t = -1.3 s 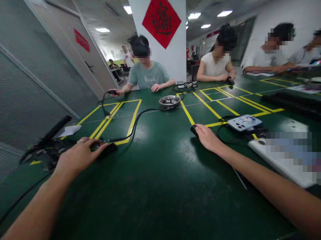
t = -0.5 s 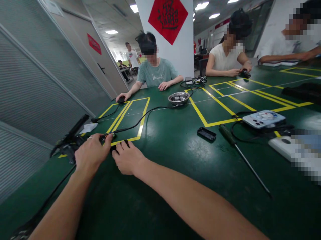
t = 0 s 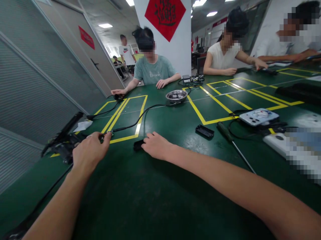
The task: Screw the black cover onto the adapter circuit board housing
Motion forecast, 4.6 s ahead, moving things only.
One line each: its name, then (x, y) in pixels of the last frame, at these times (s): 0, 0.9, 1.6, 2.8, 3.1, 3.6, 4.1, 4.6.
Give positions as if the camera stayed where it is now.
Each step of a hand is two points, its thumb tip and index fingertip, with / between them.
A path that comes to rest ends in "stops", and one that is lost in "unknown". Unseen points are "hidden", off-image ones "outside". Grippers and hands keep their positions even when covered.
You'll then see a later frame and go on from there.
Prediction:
circuit board with black power cord: (102, 137) (158, 149) (184, 171) (182, 172) (182, 172) (180, 176) stops
black adapter housing base: (141, 145) (190, 175) (189, 177) (183, 179) (183, 179) (181, 184) (180, 184) (183, 184)
left hand: (113, 134)/(103, 137) (162, 153)/(158, 147) (185, 187)/(186, 161) (168, 175)/(167, 177) (170, 175)/(168, 178) (169, 180)/(166, 182) (169, 182)/(164, 183) (183, 188)/(188, 170)
right hand: (146, 147)/(147, 149) (195, 192)/(196, 170) (198, 168)/(195, 165) (198, 173)/(197, 172) (197, 172)/(197, 172) (206, 141)/(203, 136) (210, 139)/(210, 136) (209, 138)/(205, 129)

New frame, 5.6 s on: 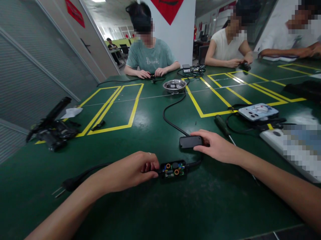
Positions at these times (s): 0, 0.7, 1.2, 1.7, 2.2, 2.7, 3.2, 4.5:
black adapter housing base: (174, 177) (171, 178) (181, 174) (180, 176) (183, 173) hidden hidden hidden
black adapter cover: (191, 141) (172, 169) (177, 166) (178, 169) (182, 168) (181, 161) (182, 165) (182, 165)
green-handled screwdriver: (230, 137) (230, 137) (233, 137) (230, 135) (235, 116) (238, 113) (232, 113) (237, 113)
small black screw: hidden hidden (196, 123) (196, 123) (196, 123) (196, 123) (189, 127) (197, 124)
left hand: (159, 174)/(159, 173) (159, 175)/(158, 177) (178, 175)/(181, 145) (183, 182)/(184, 152) (186, 179)/(187, 155) (180, 179)/(187, 171) (179, 178)/(185, 167) (178, 177)/(185, 165)
right hand: (195, 146)/(189, 135) (177, 179)/(171, 161) (214, 121)/(219, 122) (219, 123)/(225, 124) (233, 102)/(235, 101) (238, 105)/(246, 104) (236, 104)/(236, 107) (237, 106)/(243, 106)

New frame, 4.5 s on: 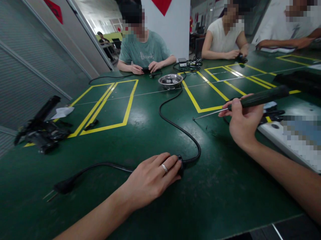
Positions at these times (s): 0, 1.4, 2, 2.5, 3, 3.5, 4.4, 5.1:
black adapter housing base: hidden (179, 171) (180, 172) (180, 172) (179, 172) (180, 172) (179, 172) (171, 171)
black adapter cover: (180, 163) (177, 164) (178, 164) (178, 165) (177, 165) (178, 165) (176, 164) (169, 164)
green-handled screwdriver: (236, 106) (223, 120) (224, 119) (225, 120) (220, 118) (222, 119) (252, 109) (254, 108)
small black screw: (194, 119) (181, 155) (181, 155) (181, 157) (180, 156) (181, 157) hidden hidden
left hand: (176, 175)/(182, 163) (177, 175)/(179, 160) (177, 175)/(180, 161) (177, 175)/(180, 161) (177, 174)/(179, 161) (177, 175)/(180, 161) (177, 175)/(180, 160) (161, 169)/(164, 163)
right hand: (235, 98)/(242, 98) (224, 108)/(225, 111) (225, 108)/(227, 110) (226, 105)/(223, 112) (230, 105)/(222, 104) (229, 106)/(221, 108) (259, 86)/(256, 103) (262, 85)/(258, 96)

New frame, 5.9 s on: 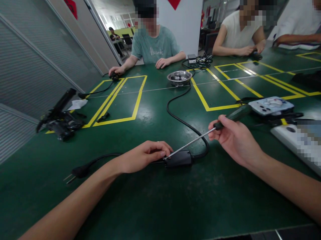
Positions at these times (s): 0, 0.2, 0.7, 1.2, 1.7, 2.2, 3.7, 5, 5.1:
black adapter housing base: (179, 165) (178, 166) (178, 166) (179, 166) (178, 166) (179, 166) (179, 165) (119, 120) (121, 121)
black adapter cover: (178, 158) (178, 158) (178, 158) (179, 158) (178, 158) (179, 158) (178, 158) (119, 117) (121, 118)
green-handled screwdriver: (216, 127) (214, 129) (212, 132) (215, 129) (216, 131) (218, 133) (216, 131) (228, 132) (229, 131)
left hand: (168, 154)/(170, 162) (168, 154)/(169, 162) (167, 162)/(170, 162) (170, 164)/(166, 165) (168, 159)/(169, 162) (167, 161)/(169, 162) (167, 161)/(171, 161) (124, 124)/(119, 109) (126, 124)/(122, 113)
right hand: (221, 116)/(217, 123) (218, 118)/(214, 125) (215, 121)/(214, 127) (220, 117)/(218, 124) (221, 126)/(220, 122) (228, 127)/(220, 115) (218, 131)/(217, 123) (216, 121)/(219, 120) (216, 121)/(218, 120)

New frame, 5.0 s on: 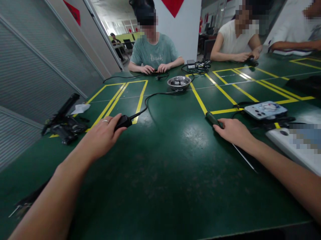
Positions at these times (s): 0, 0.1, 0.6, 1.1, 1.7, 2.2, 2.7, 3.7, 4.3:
circuit board with black power cord: hidden hidden hidden hidden hidden hidden (117, 131) (115, 132) (100, 120)
black adapter housing base: (123, 125) (125, 126) (107, 133) (108, 134) (113, 132) (117, 135) stops
black adapter cover: (122, 121) (124, 122) (106, 129) (107, 130) (112, 129) (112, 123) (176, 148) (216, 119) hidden
green-handled screwdriver: (226, 135) (226, 134) (228, 135) (228, 135) (228, 134) (228, 135) (234, 128) stops
left hand: (127, 128)/(122, 114) (128, 128)/(124, 117) (113, 133)/(108, 129) (115, 134)/(109, 127) (120, 132)/(116, 125) (121, 127)/(116, 118) (177, 158)/(178, 145) (123, 133)/(119, 128) (109, 123)/(100, 118)
right hand: (214, 125)/(217, 123) (214, 125)/(217, 123) (217, 123)/(219, 122) (217, 123)/(219, 123) (217, 124)/(219, 122) (218, 121)/(223, 120) (179, 159)/(173, 146) (223, 109)/(209, 111) (194, 128)/(190, 116)

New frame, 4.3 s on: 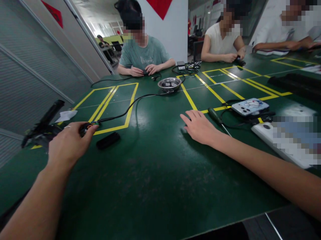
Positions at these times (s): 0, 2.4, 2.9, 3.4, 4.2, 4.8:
circuit board with black power cord: (88, 127) (150, 145) (171, 159) (170, 159) stops
black adapter housing base: (108, 141) (108, 141) (108, 141) (108, 141) (171, 167) (170, 168)
left hand: (98, 129)/(88, 125) (156, 147)/(151, 140) (177, 176)/(173, 154) (168, 170)/(167, 155) (152, 164)/(152, 164) (153, 165)/(153, 162)

